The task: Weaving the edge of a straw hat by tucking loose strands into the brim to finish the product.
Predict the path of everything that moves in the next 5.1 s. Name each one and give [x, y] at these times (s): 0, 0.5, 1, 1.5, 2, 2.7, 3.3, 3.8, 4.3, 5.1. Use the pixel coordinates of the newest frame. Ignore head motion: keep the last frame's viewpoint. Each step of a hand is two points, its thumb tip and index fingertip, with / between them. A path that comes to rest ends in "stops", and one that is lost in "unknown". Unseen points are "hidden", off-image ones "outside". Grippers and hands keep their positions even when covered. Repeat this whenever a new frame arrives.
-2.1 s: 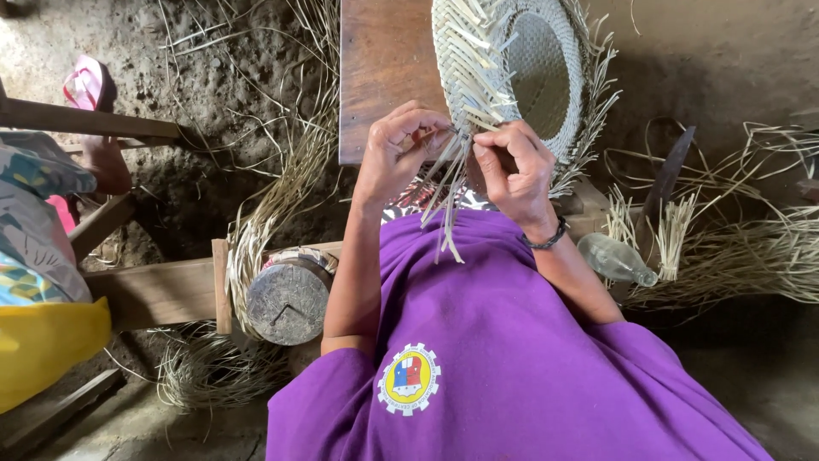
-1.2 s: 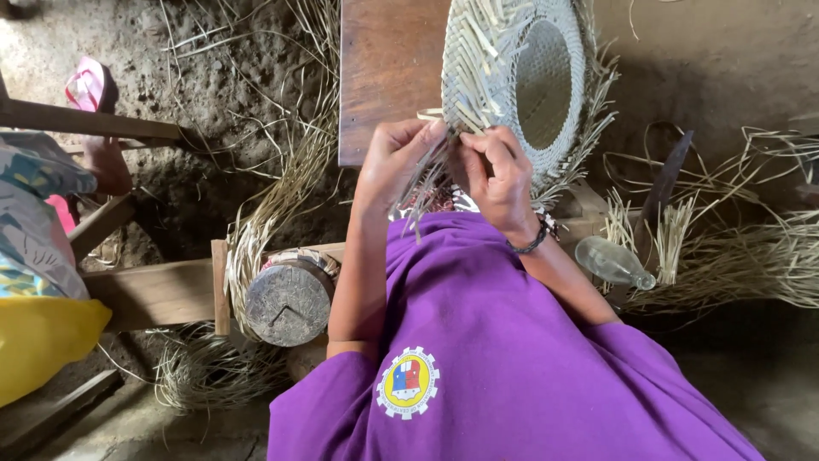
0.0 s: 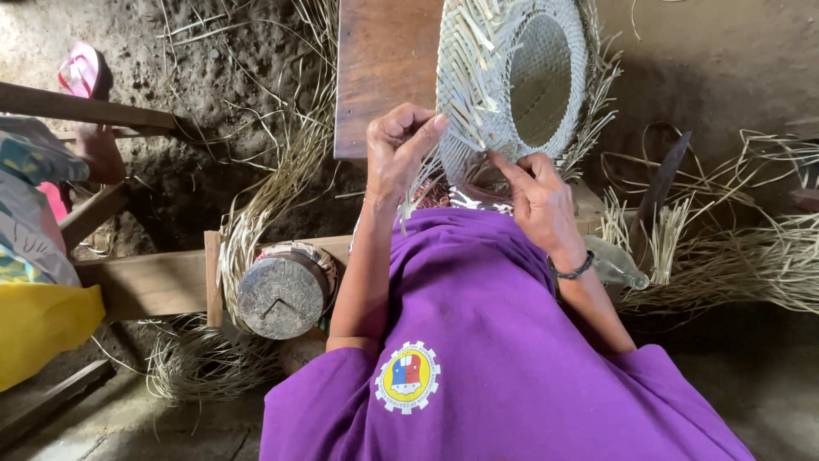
woven straw hat: [520, 85] [515, 79] [507, 78] [504, 80] [499, 83] stops
left hand: [449, 121]/[444, 125] [447, 122]/[438, 129] [432, 119]/[431, 129] [439, 126]/[435, 143] [439, 144]/[437, 143] [446, 133]/[449, 143] [427, 142]/[434, 136] [421, 161]/[420, 167] [429, 136]/[432, 136] [442, 143]/[439, 134]
right hand: [515, 178]/[495, 159] [496, 187]/[488, 182] [469, 148]/[456, 138] [476, 155]/[459, 141] [467, 158]/[457, 148] [472, 149]/[461, 143] [463, 148]/[463, 146] [465, 142]/[465, 142] [460, 146]/[462, 146] [460, 149]/[464, 150]

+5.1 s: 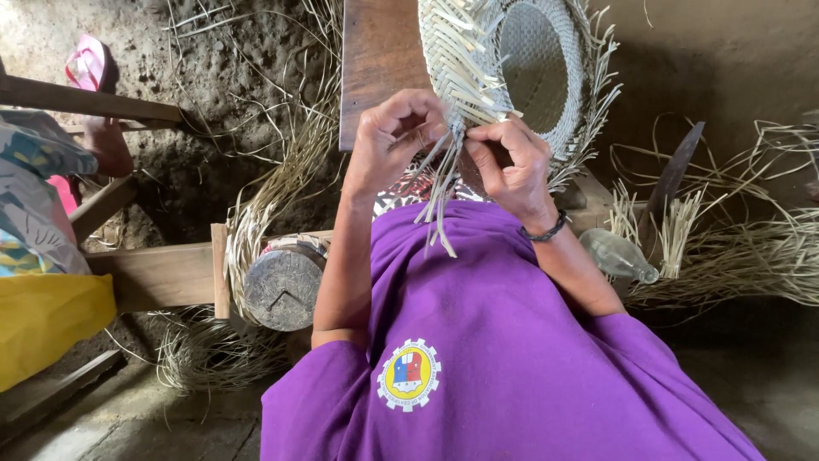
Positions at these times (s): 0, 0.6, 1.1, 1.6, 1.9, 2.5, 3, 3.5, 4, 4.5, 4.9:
left hand: [451, 129]/[448, 119] [436, 122]/[421, 146] [444, 112]/[443, 123] [448, 116]/[444, 119] [436, 113]/[434, 125] [447, 117]/[446, 133] [445, 143]/[449, 133] [453, 147]/[450, 136] [453, 157]/[450, 146] [443, 181]/[445, 182] [434, 133]/[439, 133]
right hand: [469, 136]/[473, 136] [458, 137]/[459, 133] [464, 137]/[441, 118] [516, 175]/[506, 158] [479, 143]/[465, 133] [479, 142]/[465, 132] [476, 145]/[458, 137] [472, 154]/[463, 140] [467, 147]/[464, 142] [472, 141]/[470, 141] [469, 142]/[471, 142]

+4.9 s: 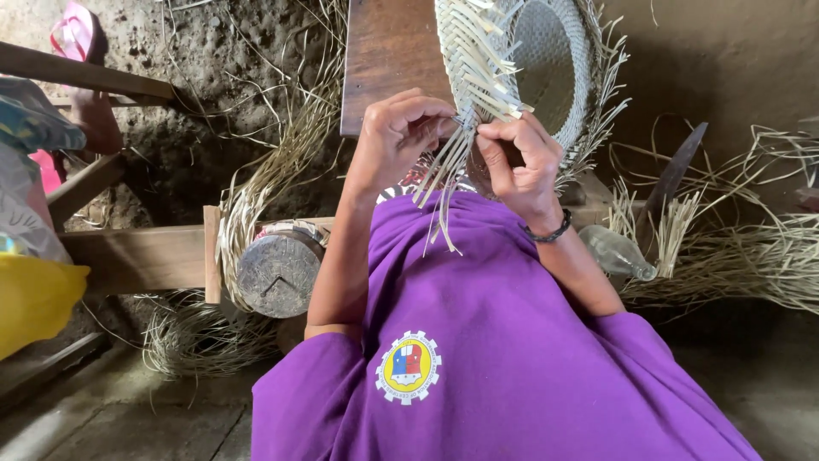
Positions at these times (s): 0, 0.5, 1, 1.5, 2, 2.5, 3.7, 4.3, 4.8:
woven straw hat: [522, 69] [524, 68] [526, 71] [527, 76] [519, 77] [519, 77] [514, 72] [515, 75] [498, 73]
left hand: [447, 121]/[452, 122] [450, 117]/[454, 118] [456, 120]/[462, 105] [439, 118]/[410, 137] [457, 118]/[450, 130] [443, 114]/[435, 116] [445, 116]/[431, 135] [454, 119]/[450, 140] [453, 152]/[439, 150]
right hand: [482, 132]/[484, 133] [480, 132]/[484, 130] [477, 136]/[482, 132] [466, 132]/[466, 130] [464, 141]/[448, 128] [515, 176]/[491, 155] [477, 145]/[463, 132] [478, 144]/[470, 136] [483, 151]/[465, 148]

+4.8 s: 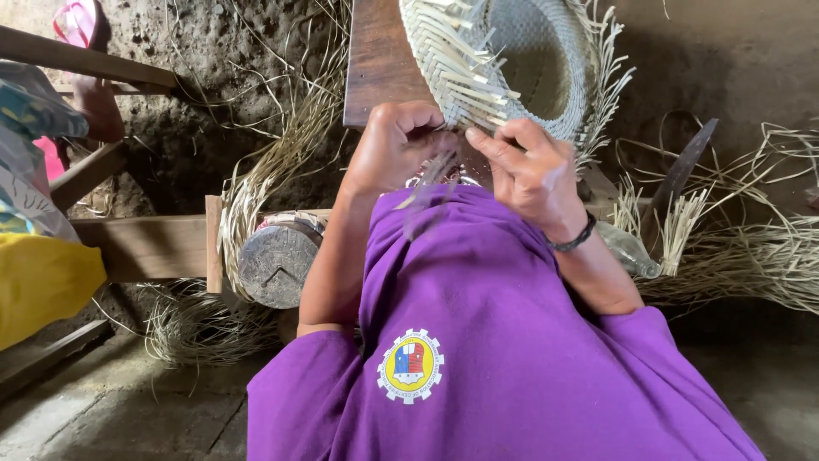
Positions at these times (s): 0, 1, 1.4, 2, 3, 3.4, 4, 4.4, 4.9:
woven straw hat: [507, 61] [480, 56] [484, 50] [475, 56] [477, 56] [480, 54] [487, 33] [489, 46] [483, 40]
left hand: [458, 143]/[445, 140] [453, 134]/[439, 146] [419, 118]/[424, 98] [428, 160]/[430, 161] [421, 117]/[427, 105] [421, 115]/[423, 115] [439, 95]/[441, 105] [432, 89]/[434, 94] [422, 91]/[422, 105]
right hand: [489, 142]/[471, 138] [470, 127]/[465, 131] [464, 116]/[464, 116] [454, 121]/[453, 123] [455, 125]/[457, 125] [449, 122]/[453, 122] [445, 114]/[440, 108] [502, 136]/[470, 117] [473, 124]/[456, 114]

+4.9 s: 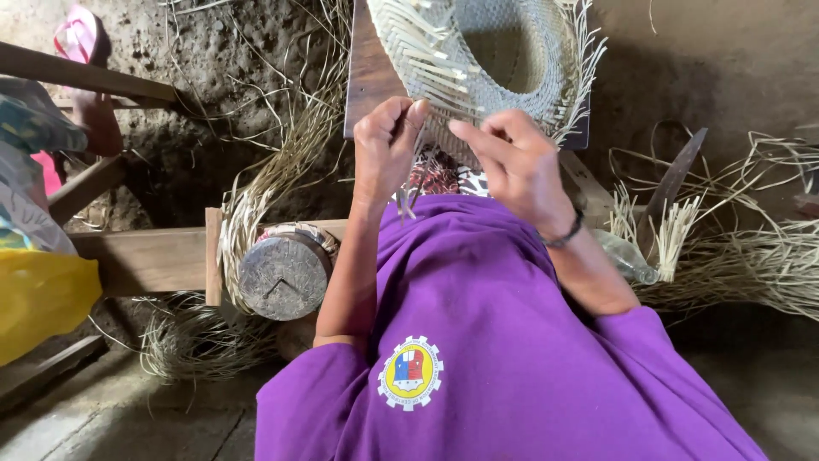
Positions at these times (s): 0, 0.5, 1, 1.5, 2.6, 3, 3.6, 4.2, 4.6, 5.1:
woven straw hat: [481, 59] [478, 56] [485, 54] [475, 33] [472, 19] [483, 17] outside [572, 24] [578, 20] [575, 27]
left hand: [423, 106]/[422, 120] [424, 110]/[423, 125] [446, 102]/[446, 123] [441, 113]/[429, 113] [461, 103]/[448, 111] [460, 99]/[455, 111] [654, 34]/[658, 42] [449, 82]/[463, 70] [462, 98]/[467, 94] [471, 89]/[476, 85]
right hand: [473, 138]/[457, 128] [463, 132]/[449, 121] [471, 124]/[461, 116] [485, 108]/[457, 103] [481, 102]/[470, 98] [482, 100]/[477, 100] [678, 62]/[666, 94] [491, 91]/[492, 88] [501, 87]/[503, 86] [499, 96]/[504, 94]

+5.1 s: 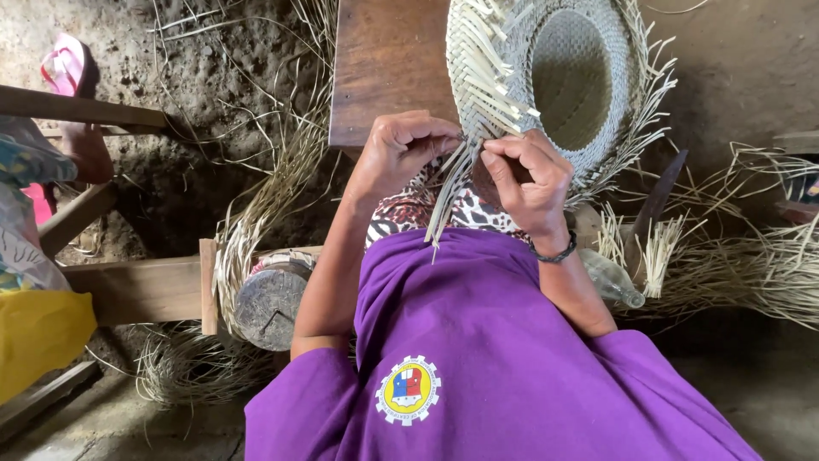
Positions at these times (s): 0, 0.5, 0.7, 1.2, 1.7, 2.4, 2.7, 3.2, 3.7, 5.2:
woven straw hat: [553, 87] [552, 88] [551, 90] [538, 89] [519, 85] [514, 87] [509, 91] [498, 88] [496, 84] [479, 78]
left hand: [456, 142]/[461, 138] [467, 147]/[468, 140] [442, 125]/[447, 125] [453, 129]/[452, 143] [435, 119]/[433, 120] [431, 127]/[426, 145] [433, 129]/[426, 144] [439, 130]/[439, 147] [446, 148]/[441, 148] [416, 145]/[429, 133]
right hand: [484, 148]/[488, 147] [483, 151]/[487, 150] [475, 152]/[480, 147] [459, 150]/[454, 148] [499, 176]/[475, 156] [470, 157]/[457, 149] [470, 156]/[457, 147] [467, 157]/[457, 151] [465, 151]/[459, 143] [454, 142]/[454, 140]

